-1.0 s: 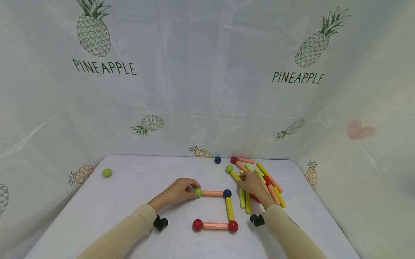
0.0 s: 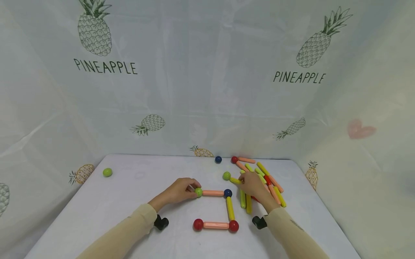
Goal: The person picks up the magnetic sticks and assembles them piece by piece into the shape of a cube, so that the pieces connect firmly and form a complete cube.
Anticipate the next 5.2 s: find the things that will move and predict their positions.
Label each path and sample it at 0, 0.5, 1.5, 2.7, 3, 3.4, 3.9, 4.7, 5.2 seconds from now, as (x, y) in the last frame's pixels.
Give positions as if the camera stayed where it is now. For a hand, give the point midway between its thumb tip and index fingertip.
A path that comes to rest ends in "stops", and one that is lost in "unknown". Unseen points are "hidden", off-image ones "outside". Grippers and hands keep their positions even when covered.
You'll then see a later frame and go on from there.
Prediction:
long yellow magnetic stick: (237, 181) (239, 185) (225, 184) (220, 182) (219, 182) (222, 184) (218, 188) (211, 193) (208, 198)
green magnetic ball: (226, 176) (228, 180) (215, 180) (208, 177) (207, 176) (198, 171) stops
left hand: (199, 194) (200, 194) (200, 194) (208, 178) (208, 178) (201, 172) (202, 171) (196, 173) (197, 190)
right hand: (241, 185) (244, 189) (230, 189) (223, 186) (221, 187) (224, 188) (221, 193) (212, 200) (209, 203)

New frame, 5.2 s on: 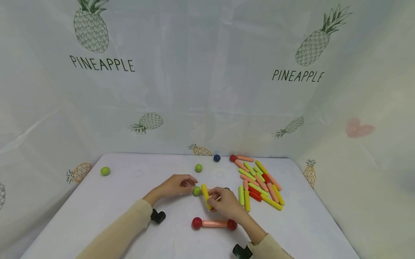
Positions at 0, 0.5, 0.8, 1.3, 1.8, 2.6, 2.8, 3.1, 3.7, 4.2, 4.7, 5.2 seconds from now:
long yellow magnetic stick: (207, 197) (204, 201) (201, 203) (200, 205) (198, 205) (197, 205) (197, 205) (197, 209) stops
short red magnetic stick: (255, 197) (255, 197) (255, 197) (255, 197) (255, 197) (255, 197) (255, 197) (255, 197) (255, 197) (253, 197) (235, 194) (209, 198)
right hand: (207, 202) (204, 204) (202, 206) (201, 207) (198, 208) (197, 208) (198, 208) (215, 200) (257, 198) (257, 202) (236, 198) (209, 204)

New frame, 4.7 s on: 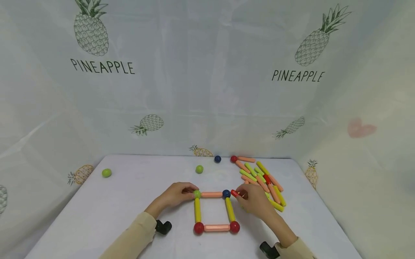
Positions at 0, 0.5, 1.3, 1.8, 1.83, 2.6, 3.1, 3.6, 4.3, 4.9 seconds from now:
short red magnetic stick: (235, 194) (210, 199) (203, 200) stops
long light green magnetic stick: (242, 196) (242, 196) (242, 196) (242, 196) (242, 196) (241, 196) (236, 195) (223, 207) (218, 208) (221, 195)
right hand: (237, 199) (210, 205) (204, 204) (235, 199) (238, 199) (244, 200) (239, 200) (227, 213) (221, 214) (221, 199)

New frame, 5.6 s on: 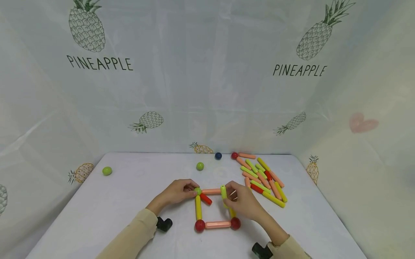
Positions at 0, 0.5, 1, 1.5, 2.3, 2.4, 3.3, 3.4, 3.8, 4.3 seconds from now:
long light green magnetic stick: (224, 196) (228, 199) (232, 205) (227, 206) (219, 209) (218, 209) (220, 211) stops
right hand: (224, 199) (229, 202) (236, 209) (230, 211) (221, 215) (221, 215) (222, 215) (223, 213) (234, 204) (249, 188)

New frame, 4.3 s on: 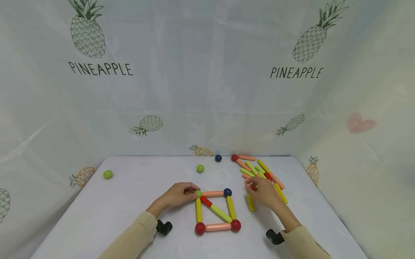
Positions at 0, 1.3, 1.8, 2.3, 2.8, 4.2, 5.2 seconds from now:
long yellow magnetic stick: (250, 202) (251, 193) (257, 192) (240, 183) (214, 182) (198, 185) (197, 185)
right hand: (249, 189) (251, 197) (254, 195) (240, 180) (215, 179) (199, 182) (209, 182)

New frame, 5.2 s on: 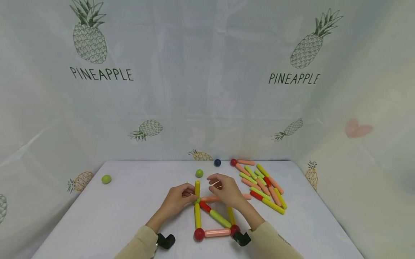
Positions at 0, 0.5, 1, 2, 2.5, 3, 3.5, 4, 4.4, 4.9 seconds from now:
long yellow magnetic stick: (274, 206) (274, 206) (274, 206) (274, 206) (274, 206) (274, 206) (269, 203) (265, 201) (265, 200) hidden
right hand: (208, 186) (200, 173) (200, 177) (195, 180) (195, 181) (199, 181) (254, 193) (267, 204) stops

